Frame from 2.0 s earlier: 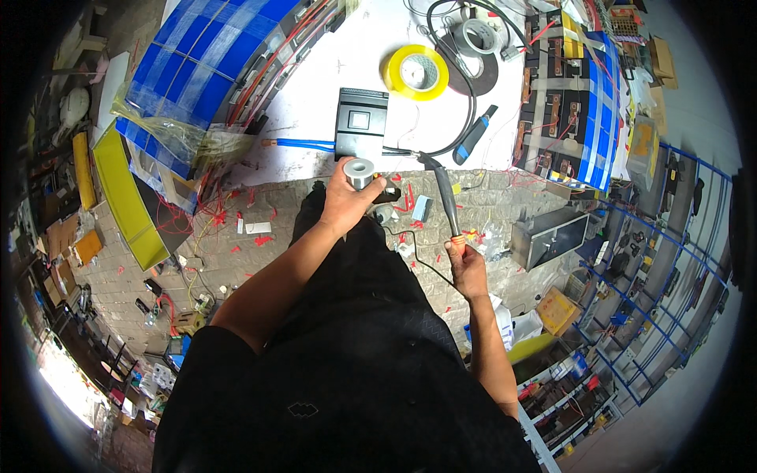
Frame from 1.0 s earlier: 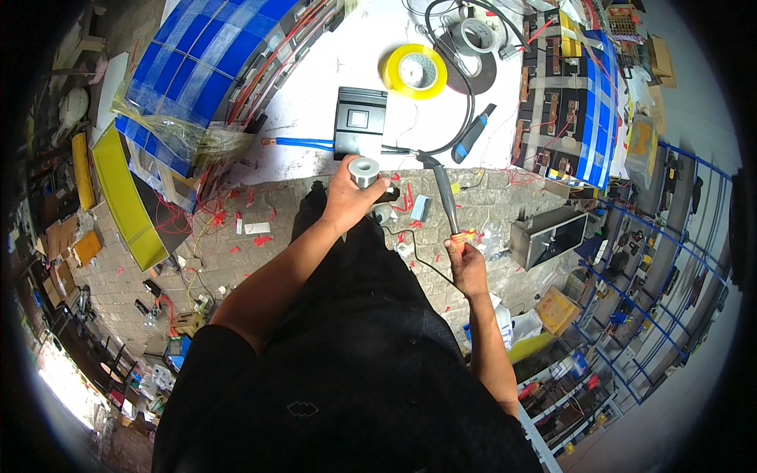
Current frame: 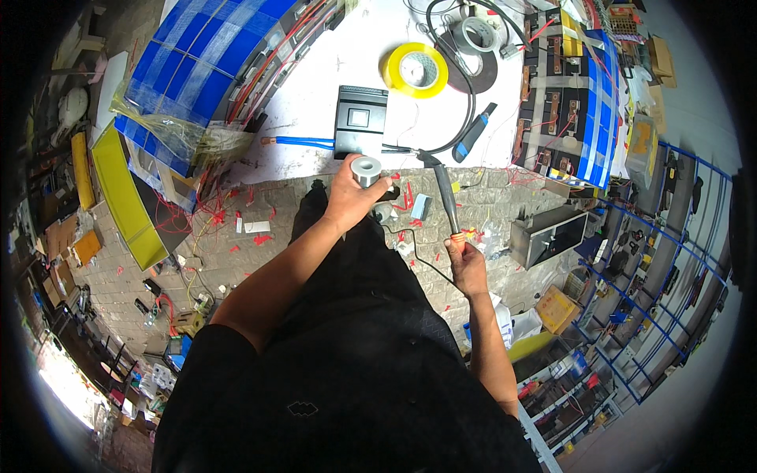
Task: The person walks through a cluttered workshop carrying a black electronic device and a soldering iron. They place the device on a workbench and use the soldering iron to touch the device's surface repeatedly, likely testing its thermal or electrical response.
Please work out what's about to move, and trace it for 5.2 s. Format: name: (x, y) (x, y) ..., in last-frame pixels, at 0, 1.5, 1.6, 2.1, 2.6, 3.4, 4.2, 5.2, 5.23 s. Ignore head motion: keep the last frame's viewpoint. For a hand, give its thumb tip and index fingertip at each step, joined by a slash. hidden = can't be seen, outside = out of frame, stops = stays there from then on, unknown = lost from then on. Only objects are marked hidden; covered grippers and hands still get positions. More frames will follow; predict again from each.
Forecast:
solder wire spool: (365, 170) hidden (375, 167) (380, 165) (385, 163) stops

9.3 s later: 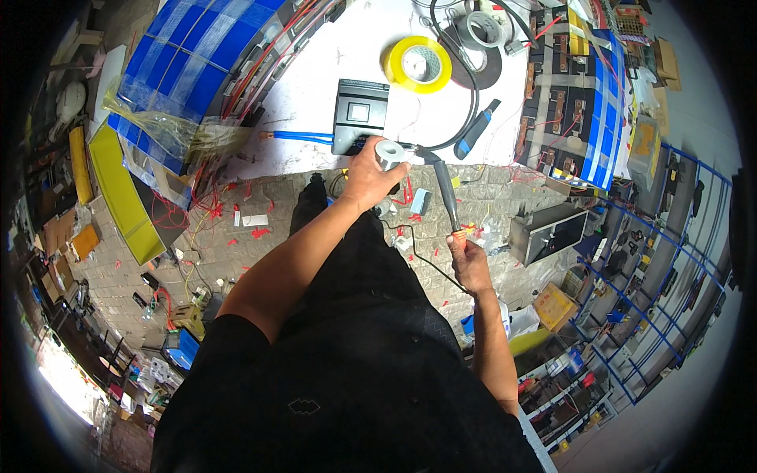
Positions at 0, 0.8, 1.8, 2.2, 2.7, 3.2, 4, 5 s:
solder wire spool: (389, 154) (393, 152) (361, 154) (360, 152) (359, 150) (305, 150) (281, 161) (277, 161)
soldering iron with orange handle: (448, 199) (448, 198) (446, 197) (446, 198) (443, 197) (439, 192) (445, 197) (445, 217)
left hand: (406, 164)/(391, 149) (408, 164)/(391, 146) (385, 163)/(367, 147) (384, 161)/(367, 145) (384, 159)/(364, 144) (329, 155)/(311, 141) (302, 173)/(276, 145) (361, 168)/(376, 149)
right hand: (450, 239)/(450, 256) (449, 239)/(451, 256) (448, 235)/(453, 253) (446, 234)/(448, 255) (443, 233)/(445, 254) (441, 234)/(444, 251) (443, 239)/(436, 253) (438, 258)/(431, 272)

